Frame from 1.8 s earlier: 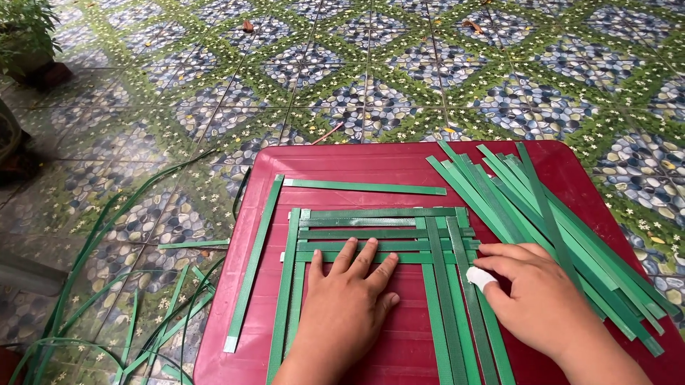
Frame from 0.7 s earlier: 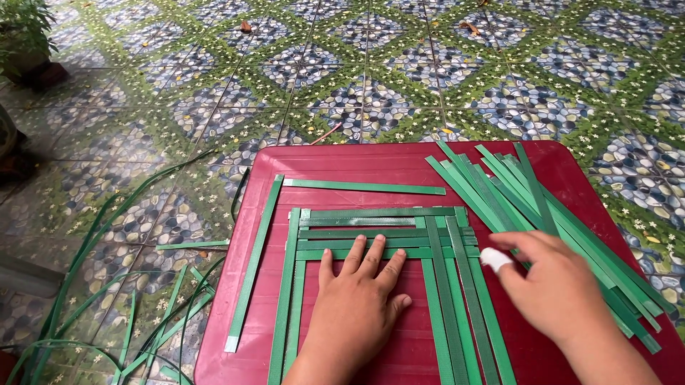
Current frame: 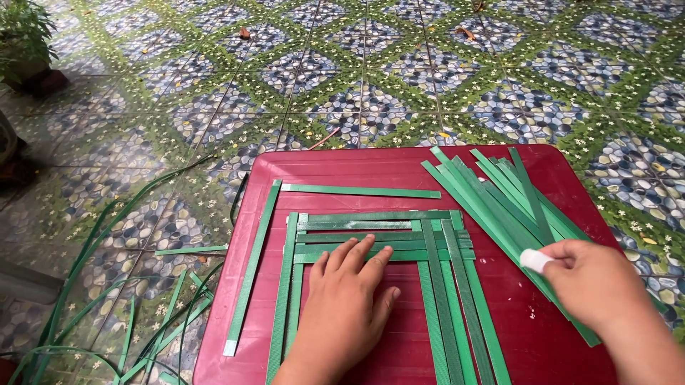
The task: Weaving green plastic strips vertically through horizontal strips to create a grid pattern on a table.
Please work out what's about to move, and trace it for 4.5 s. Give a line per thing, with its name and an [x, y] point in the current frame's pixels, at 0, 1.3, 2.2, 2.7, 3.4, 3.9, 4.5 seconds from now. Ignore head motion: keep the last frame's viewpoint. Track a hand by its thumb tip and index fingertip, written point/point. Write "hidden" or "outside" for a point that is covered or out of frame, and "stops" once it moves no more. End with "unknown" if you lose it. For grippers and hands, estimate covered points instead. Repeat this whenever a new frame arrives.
dark green plastic strip: hidden [474, 211] [460, 214] [433, 229] [547, 229] [573, 297] [569, 310]
light green plastic strip: [385, 256] [375, 267] [372, 264] [371, 259] stops
dark green plastic strip: [383, 245] [373, 258] [370, 257] [371, 243] stops
left hand: [395, 292]/[389, 250] outside/[512, 358] [425, 323]/[371, 265] [414, 316]/[375, 261] outside/[486, 329] outside/[522, 362] outside/[520, 365]
right hand: [552, 266]/[546, 261] [499, 254]/[475, 246] [485, 258]/[469, 256] [463, 269]/[446, 269] [596, 268]/[576, 243] [661, 332]/[636, 319] [659, 337]/[634, 328]

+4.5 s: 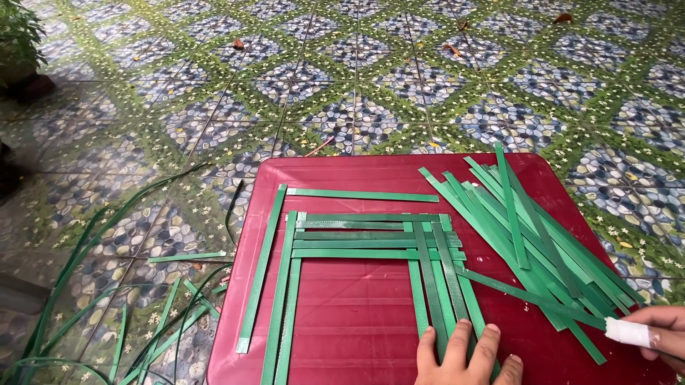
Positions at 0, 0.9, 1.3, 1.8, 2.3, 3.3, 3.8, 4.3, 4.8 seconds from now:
dark green plastic strip: [557, 308] [450, 275] [430, 268] [427, 268] [391, 266] [386, 263] [377, 264] [377, 265] [384, 266]
left hand: [529, 370]/[520, 351] [523, 370]/[516, 356] [512, 370]/[504, 347] [436, 321]/[411, 264] [420, 315]/[379, 265] [408, 310]/[379, 271] [296, 274]/[274, 254] [288, 280]/[275, 242] [295, 274]/[285, 258]
right hand: [638, 330]/[616, 323] [499, 279]/[493, 278] [519, 267]/[516, 262] [483, 289]/[476, 288] [462, 318]/[443, 297] [468, 295]/[457, 263] [465, 294]/[457, 267] [468, 295]/[461, 271] [473, 291]/[467, 273]

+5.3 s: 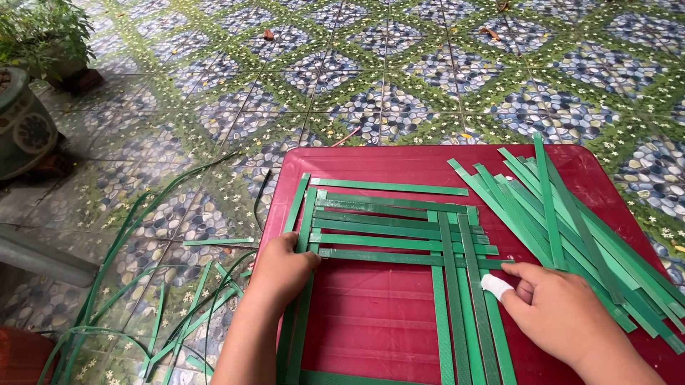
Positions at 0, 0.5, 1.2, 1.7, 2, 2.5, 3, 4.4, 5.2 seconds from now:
dark green plastic strip: [411, 259] [410, 255] [409, 255] [404, 255] [403, 258] [403, 256] [401, 257] [395, 249] [399, 249]
left hand: [314, 260]/[315, 248] [310, 256]/[326, 249] [309, 257]/[327, 245] [307, 249]/[324, 241] [324, 254]/[318, 240] [319, 254]/[300, 229] [323, 257]/[306, 244] [437, 268]/[414, 223] [435, 267]/[419, 223]
right hand: [508, 288]/[503, 269] [511, 288]/[503, 267] [508, 287]/[503, 269] [506, 285]/[497, 267] [506, 286]/[494, 268] [507, 279]/[497, 261] [506, 282]/[498, 250] [480, 302]/[481, 251] [485, 280]/[489, 237]

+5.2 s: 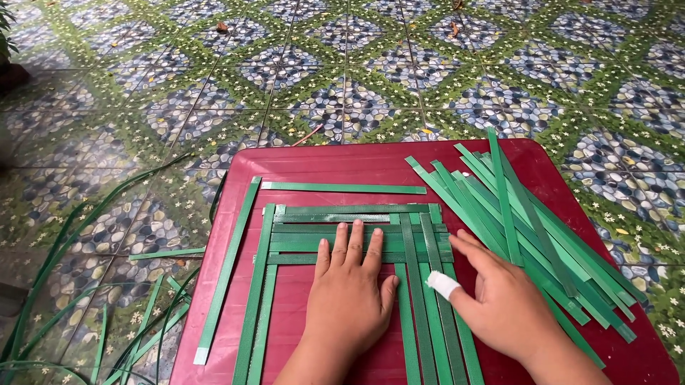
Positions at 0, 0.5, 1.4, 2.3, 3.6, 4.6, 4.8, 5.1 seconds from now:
dark green plastic strip: [359, 258] [360, 257] [357, 259] [354, 260] [349, 264] stops
light green plastic strip: [359, 246] [357, 246] [357, 246] [354, 248] [346, 253] stops
dark green plastic strip: [362, 237] [362, 237] [362, 237] [362, 237] [347, 241] stops
left hand: [396, 275]/[379, 229] [418, 296]/[394, 241] [423, 311]/[406, 255] [421, 315]/[410, 262] [383, 280]/[377, 250] [386, 280]/[377, 247] stops
right hand: [447, 286]/[449, 239] [447, 275]/[444, 224] [451, 281]/[444, 235] [465, 278]/[448, 241] [454, 260]/[449, 242] stops

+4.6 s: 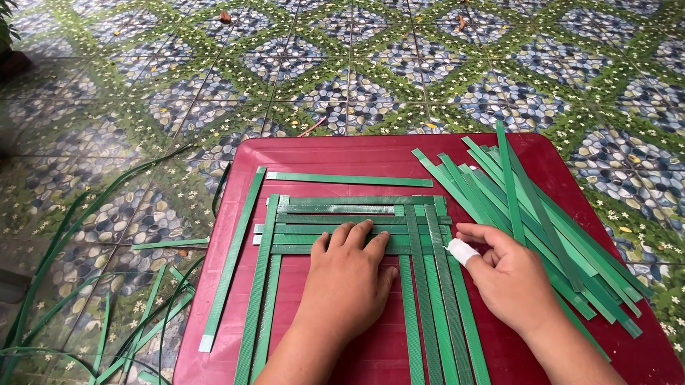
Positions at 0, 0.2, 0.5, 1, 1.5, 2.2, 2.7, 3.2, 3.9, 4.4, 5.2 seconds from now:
dark green plastic strip: [359, 249] [359, 249] [358, 249] [359, 250] [358, 251] [371, 257] stops
light green plastic strip: [353, 240] [353, 239] [353, 239] [355, 239] [354, 240] [373, 245] stops
dark green plastic strip: [353, 229] [353, 229] [353, 230] [355, 230] [354, 230] [359, 228] [356, 230] [348, 228] [336, 229] [320, 239] [314, 236]
left hand: [393, 269]/[384, 235] [396, 270]/[387, 235] [398, 271]/[388, 234] [395, 271]/[387, 237] [393, 269]/[385, 236] [354, 232]/[356, 221] [365, 227]/[361, 218] [369, 234]/[369, 223] [357, 230]/[356, 227] [347, 236]/[355, 228] [332, 228]/[352, 228]

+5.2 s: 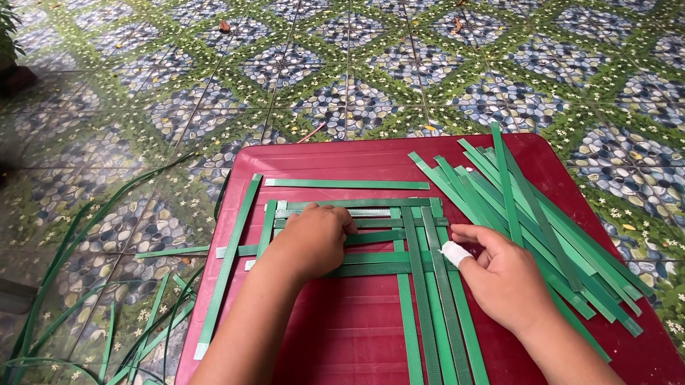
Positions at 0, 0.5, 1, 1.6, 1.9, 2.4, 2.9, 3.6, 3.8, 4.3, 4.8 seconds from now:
dark green plastic strip: [312, 243] [311, 240] [338, 242] [351, 244] [351, 243] [339, 243] [311, 241] [308, 240] [305, 239] [319, 242] [338, 241]
left hand: [330, 235]/[350, 233] [324, 234]/[347, 232] [346, 240]/[376, 229] [379, 242]/[406, 228] [370, 242]/[404, 227] [367, 241]/[395, 225] [344, 241]/[362, 228] [341, 239]/[359, 226] [338, 237]/[356, 223] [353, 240]/[371, 228] [367, 243]/[388, 226]
right hand: [455, 251]/[452, 230] [455, 251]/[451, 231] [474, 254]/[455, 231] [474, 239]/[456, 233] [484, 247]/[465, 230] stops

